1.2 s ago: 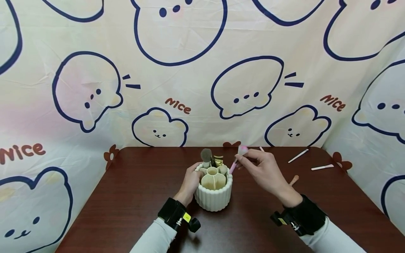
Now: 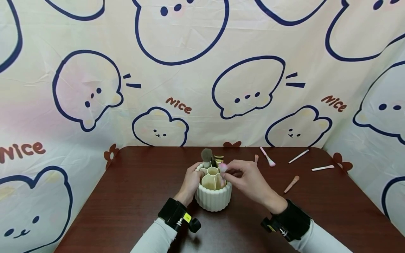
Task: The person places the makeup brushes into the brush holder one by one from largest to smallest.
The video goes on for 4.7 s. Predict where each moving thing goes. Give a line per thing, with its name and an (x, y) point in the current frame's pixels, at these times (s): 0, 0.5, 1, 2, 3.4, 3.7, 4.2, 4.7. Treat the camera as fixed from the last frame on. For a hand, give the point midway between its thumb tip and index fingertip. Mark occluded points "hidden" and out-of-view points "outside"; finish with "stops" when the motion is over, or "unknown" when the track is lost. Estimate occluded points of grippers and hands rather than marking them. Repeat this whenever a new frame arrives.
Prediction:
slimmer pink brush with pink-white bristles: (268, 157) (268, 157) (268, 157) (264, 152) (268, 160) (271, 160) (271, 166) (267, 170)
right hand: (228, 175) (226, 184) (224, 183) (269, 152) (273, 164) (276, 164) (278, 166) (273, 170)

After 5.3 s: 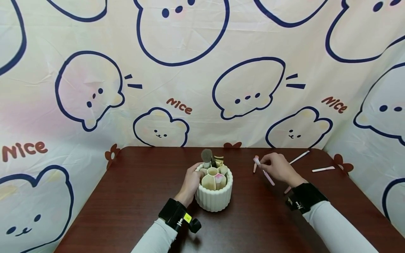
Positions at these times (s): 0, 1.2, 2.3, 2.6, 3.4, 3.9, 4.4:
slimmer pink brush with pink-white bristles: (264, 171) (237, 159) (220, 181) stops
right hand: (266, 166) (246, 157) (227, 183) (225, 184) (225, 184) (238, 174) (266, 161)

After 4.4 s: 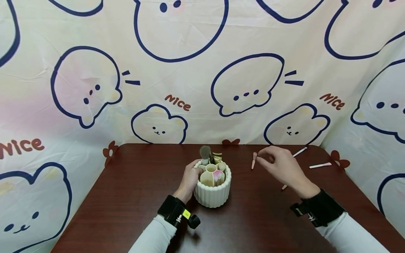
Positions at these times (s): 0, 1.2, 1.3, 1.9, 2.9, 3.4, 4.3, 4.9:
dusty pink brush with brown bristles: (285, 187) (289, 183) (292, 184) (292, 184) (276, 173) (253, 164) (224, 176) (223, 177)
right hand: (265, 158) (301, 180) (301, 181) (298, 180) (278, 167) (258, 160) (232, 173) (230, 178)

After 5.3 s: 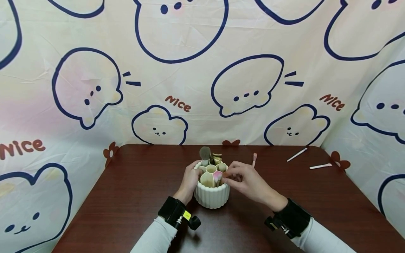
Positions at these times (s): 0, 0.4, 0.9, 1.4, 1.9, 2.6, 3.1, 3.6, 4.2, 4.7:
small peach-pink brush: (254, 160) (254, 160) (254, 160) (254, 161) (257, 163) (247, 150) (232, 162) (223, 178) (222, 178) (221, 181)
right hand: (231, 180) (234, 179) (260, 154) (264, 160) (263, 161) (254, 147) (239, 162) (231, 177) (228, 182) (227, 183)

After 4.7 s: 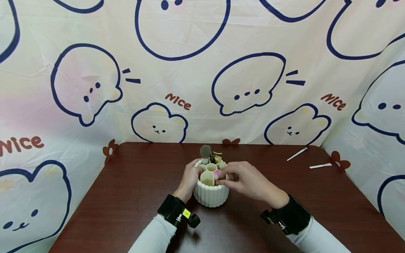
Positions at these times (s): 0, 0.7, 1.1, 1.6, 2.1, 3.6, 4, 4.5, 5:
thin pale blue brush: (297, 154) (297, 154) (297, 154) (292, 155) hidden (257, 154) (236, 152) (214, 167) (208, 172)
right hand: (227, 182) (265, 154) (295, 146) (302, 153) unknown

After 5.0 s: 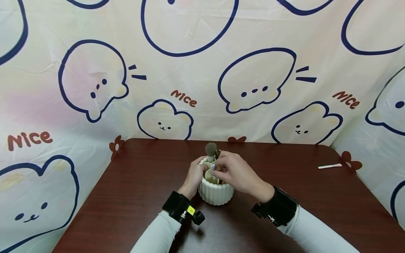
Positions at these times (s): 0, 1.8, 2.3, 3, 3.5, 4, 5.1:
thin pale blue brush: (213, 171) (203, 174) stops
thin white brush: (330, 166) hidden hidden (303, 174) (278, 164) (230, 160) (211, 172)

